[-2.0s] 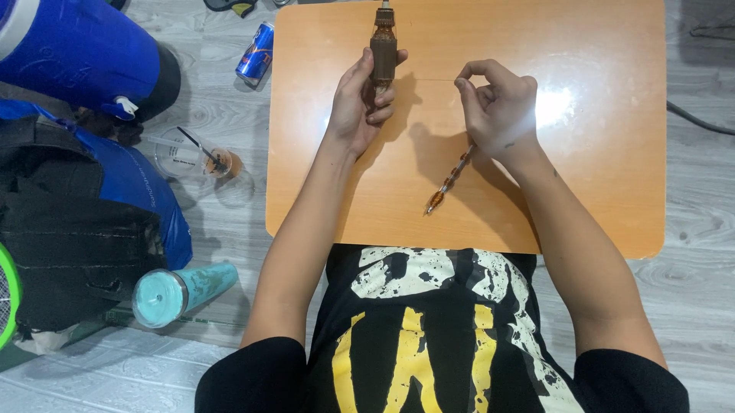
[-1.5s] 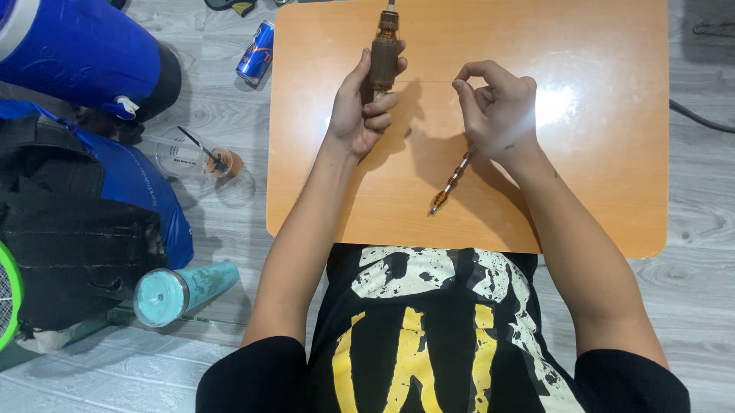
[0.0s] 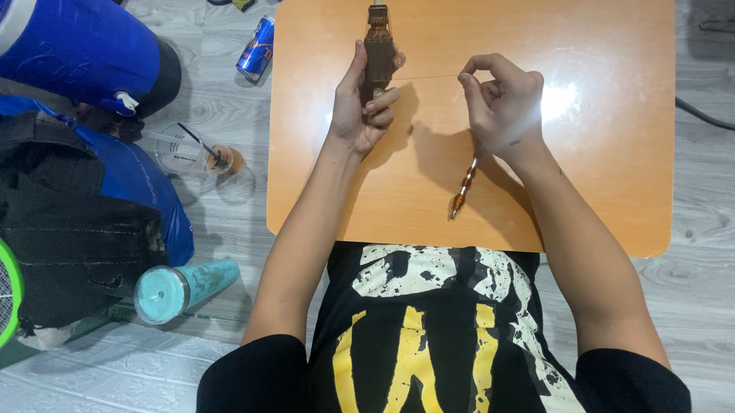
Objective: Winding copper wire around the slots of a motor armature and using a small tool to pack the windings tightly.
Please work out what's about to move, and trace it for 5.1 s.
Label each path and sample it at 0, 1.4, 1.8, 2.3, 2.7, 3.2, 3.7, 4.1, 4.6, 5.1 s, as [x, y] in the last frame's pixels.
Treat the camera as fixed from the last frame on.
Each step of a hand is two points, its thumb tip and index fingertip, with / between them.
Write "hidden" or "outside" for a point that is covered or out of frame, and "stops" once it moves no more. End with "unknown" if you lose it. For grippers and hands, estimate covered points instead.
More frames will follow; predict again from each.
motor armature with copper windings: [379, 55] [383, 55] [383, 54] [386, 52] [386, 44] [387, 54] [391, 76] [389, 61] [387, 83] [412, 127]
thin copper wire: [434, 77] [440, 73] [441, 72] [445, 70] [448, 70] [452, 70] [457, 70] [461, 66] [467, 60] [453, 101]
thin metal rod wrapped with copper wire: [471, 173] [479, 172] [487, 166] stops
left hand: [355, 45]/[392, 45] [358, 44]/[395, 37] [360, 48]/[399, 36] [372, 75]/[402, 38] [381, 62]/[398, 36] [378, 65]/[405, 49] [377, 100]/[414, 78] [381, 68]/[408, 57] [386, 85]/[405, 73] [423, 141]/[434, 120]
right hand: [467, 78]/[466, 79] [474, 73]/[473, 73] [476, 70]/[475, 73] [479, 70]/[478, 71] [482, 63]/[481, 65] [485, 60]/[486, 60] [477, 74]/[477, 75] [461, 81]/outside [463, 113]/[482, 43] [466, 134]/[447, 116]

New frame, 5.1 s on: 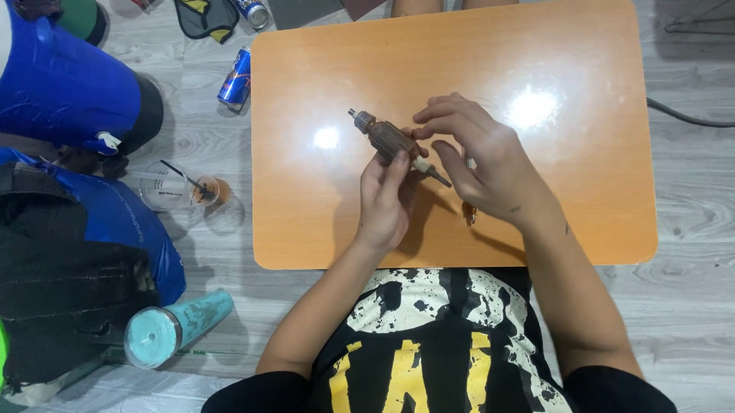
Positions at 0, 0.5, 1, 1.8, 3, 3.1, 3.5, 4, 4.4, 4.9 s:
motor armature with copper windings: [392, 142] [391, 153] [392, 157] [392, 163] [395, 165] [394, 166] [393, 169] [390, 172] [395, 182] [404, 193]
thin copper wire: [429, 116] [418, 157] [415, 156] [416, 156] [426, 147] [425, 148] [416, 159] [420, 159] [424, 159] [427, 158]
left hand: [402, 156]/[413, 134] [408, 171]/[413, 145] [406, 174]/[409, 151] [401, 181]/[405, 161] [409, 184]/[406, 162] [408, 183]/[405, 158] [408, 192]/[402, 163] [410, 194]/[394, 154] [421, 203]/[398, 165] [429, 216]/[407, 180]
right hand: [442, 149]/[422, 133] [425, 156]/[425, 158] [426, 147]/[419, 148] [428, 143]/[417, 143] [441, 121]/[434, 123] [438, 124]/[431, 126] [435, 140]/[410, 141] [419, 155]/[402, 149] [425, 152]/[404, 146] [442, 134]/[413, 134]

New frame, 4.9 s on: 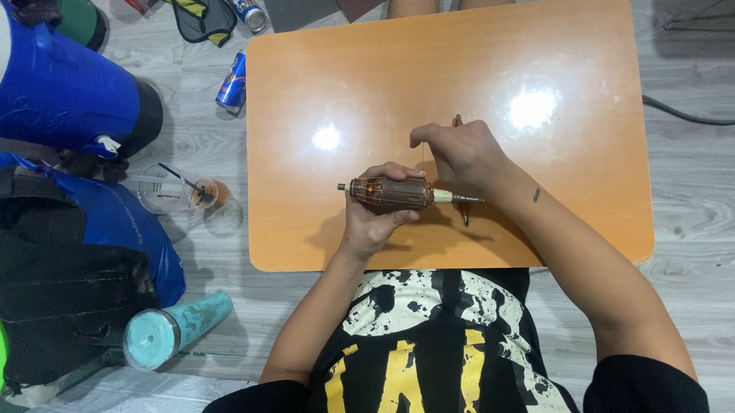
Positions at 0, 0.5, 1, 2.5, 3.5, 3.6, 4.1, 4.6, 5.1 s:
motor armature with copper windings: [400, 193] [403, 192] [404, 190] [386, 188] [366, 158] [362, 154] [360, 146] stops
thin copper wire: [423, 158] [429, 158] [431, 149] [415, 155] [402, 156] [403, 154] [405, 149] [403, 152] [404, 173]
left hand: [425, 214]/[403, 180] [425, 214]/[407, 178] [425, 212]/[407, 177] [404, 214]/[382, 158] [360, 180]/[371, 132] [357, 176]/[365, 129] [352, 168]/[361, 127] [352, 162]/[369, 120] [351, 149]/[373, 122]
right hand: [436, 135]/[408, 135] [447, 118]/[424, 123] [450, 109]/[431, 115] [437, 131]/[415, 133] [436, 133]/[412, 140] [439, 131]/[415, 138] [449, 126]/[425, 135] [442, 138]/[421, 142] [423, 162]/[463, 169]

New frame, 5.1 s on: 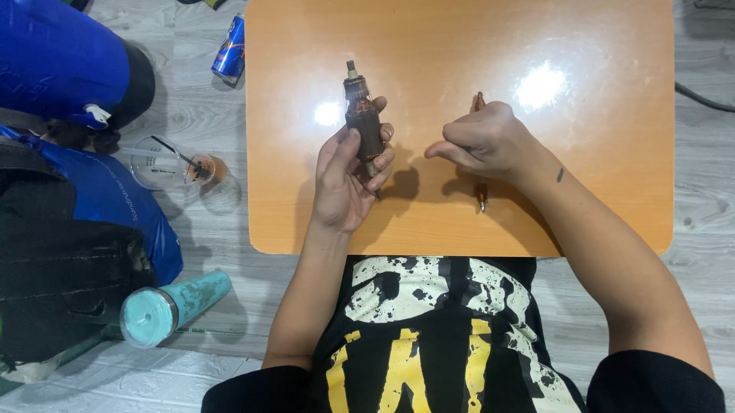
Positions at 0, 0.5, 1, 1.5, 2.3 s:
motor armature with copper windings: [364, 128] [363, 130] [364, 128] [378, 128] [391, 130]
thin copper wire: [410, 157] [406, 150] [408, 146] [413, 144] [421, 139]
left hand: [354, 131]/[378, 101] [355, 128]/[381, 106] [352, 126]/[373, 117] [364, 127]/[387, 118] [403, 155]/[401, 113]
right hand: [430, 146]/[473, 155] [428, 136]/[478, 156] [432, 135]/[477, 153] [432, 132]/[478, 152] [435, 123]/[475, 147]

